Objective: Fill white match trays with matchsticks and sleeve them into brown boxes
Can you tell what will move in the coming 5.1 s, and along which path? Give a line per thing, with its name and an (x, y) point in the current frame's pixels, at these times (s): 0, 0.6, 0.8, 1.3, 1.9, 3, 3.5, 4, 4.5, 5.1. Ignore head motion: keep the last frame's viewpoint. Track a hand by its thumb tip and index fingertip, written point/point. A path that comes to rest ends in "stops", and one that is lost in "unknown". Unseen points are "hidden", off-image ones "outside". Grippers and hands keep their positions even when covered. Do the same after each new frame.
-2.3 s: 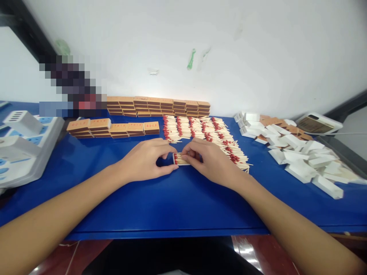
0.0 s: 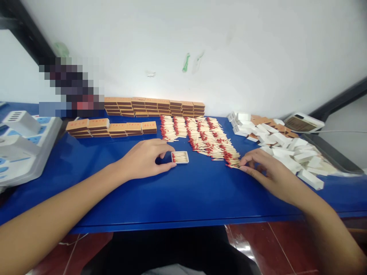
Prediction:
right hand: (242, 165)/(240, 166) (244, 163)/(245, 167) (244, 166)/(244, 169) (239, 168)/(239, 169) (239, 166)/(239, 169) (240, 165)/(236, 167) (237, 177)/(234, 172) (238, 175)/(238, 175) (238, 175)/(239, 175) (235, 171)/(238, 174)

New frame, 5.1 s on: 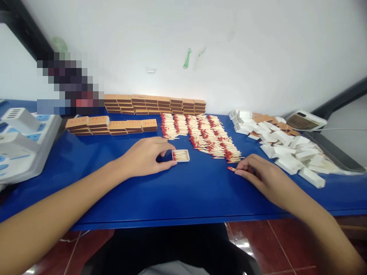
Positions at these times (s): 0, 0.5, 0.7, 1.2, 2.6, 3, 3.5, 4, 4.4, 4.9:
small bunch of red-tipped matchsticks: (233, 170) (232, 169) (233, 170) (201, 157) (179, 154) hidden hidden hidden hidden hidden
right hand: (236, 169)/(239, 172) (235, 169)/(238, 172) (236, 170)/(239, 173) (206, 156)/(208, 158) (188, 160)/(187, 155) (188, 158)/(187, 159) (186, 157)/(186, 160) (183, 155)/(185, 157) (183, 159)/(185, 159) (185, 157)/(183, 159)

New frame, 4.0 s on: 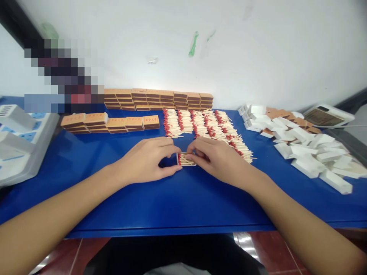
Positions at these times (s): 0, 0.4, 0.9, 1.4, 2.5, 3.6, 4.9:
white match tray: (186, 159) (186, 160) (186, 160) (181, 148) (182, 153) stops
left hand: (180, 165)/(181, 157) (180, 167)/(181, 158) (180, 167)/(180, 158) (175, 156)/(173, 145) (175, 159)/(174, 151) stops
right hand: (187, 156)/(190, 157) (187, 160)/(189, 160) (190, 158)/(188, 160) (221, 125)/(224, 130) (202, 153)/(208, 157) (208, 151)/(210, 154) (202, 154)/(206, 155)

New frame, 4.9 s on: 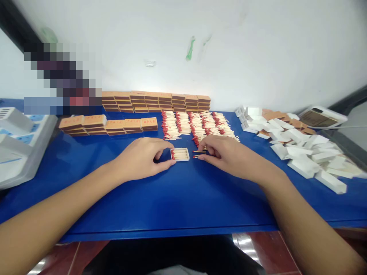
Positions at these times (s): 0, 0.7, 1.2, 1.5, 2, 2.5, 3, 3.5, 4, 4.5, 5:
small bunch of red-tipped matchsticks: (200, 154) (199, 153) (199, 153) (199, 153) (198, 153) (197, 154) (197, 155) (198, 155) (189, 148) (182, 155) (182, 155)
right hand: (200, 155)/(204, 156) (202, 153)/(205, 156) (207, 147)/(209, 152) (205, 146)/(207, 151) (204, 147)/(206, 151) (201, 151)/(202, 154) (200, 152)/(204, 157) (200, 152)/(204, 158) (195, 148)/(196, 152) (184, 152)/(184, 155) (185, 152)/(186, 155)

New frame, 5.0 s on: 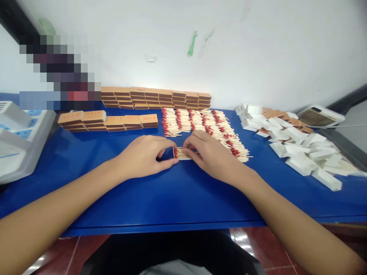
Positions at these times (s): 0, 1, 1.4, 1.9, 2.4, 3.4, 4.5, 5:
single matchstick: hidden hidden hidden (199, 152) (194, 144) (210, 143) hidden hidden
right hand: (185, 149)/(186, 152) (188, 148)/(188, 150) (186, 148)/(184, 150) (198, 145)/(201, 149) (199, 144)/(202, 147) (211, 142)/(214, 145) (184, 150)/(186, 152) (187, 151)/(188, 154)

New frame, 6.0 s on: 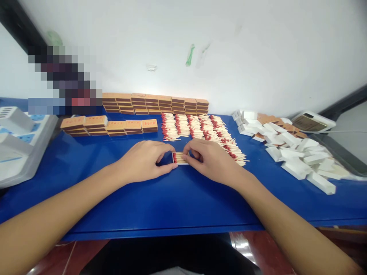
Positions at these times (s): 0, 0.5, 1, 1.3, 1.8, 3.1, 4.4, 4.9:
white match tray: (181, 158) (181, 155) (179, 153) (179, 154) (180, 153) (189, 142) (190, 137) (189, 136)
brown matchbox sleeve: (202, 102) (202, 102) (211, 99) (211, 100) (182, 137) (171, 141) (172, 138) (171, 135)
left hand: (176, 165)/(173, 157) (175, 162)/(175, 154) (174, 160)/(172, 152) (172, 160)/(172, 152) (171, 149)/(166, 124) (166, 149)/(166, 139) (166, 146)/(165, 136) (168, 139)/(165, 134)
right hand: (185, 155)/(186, 157) (224, 119)/(228, 124) (207, 97)/(208, 104) (203, 97)/(205, 100) (185, 135)/(191, 145) (195, 147)/(187, 135) (197, 143)/(191, 131) (196, 142)/(192, 130)

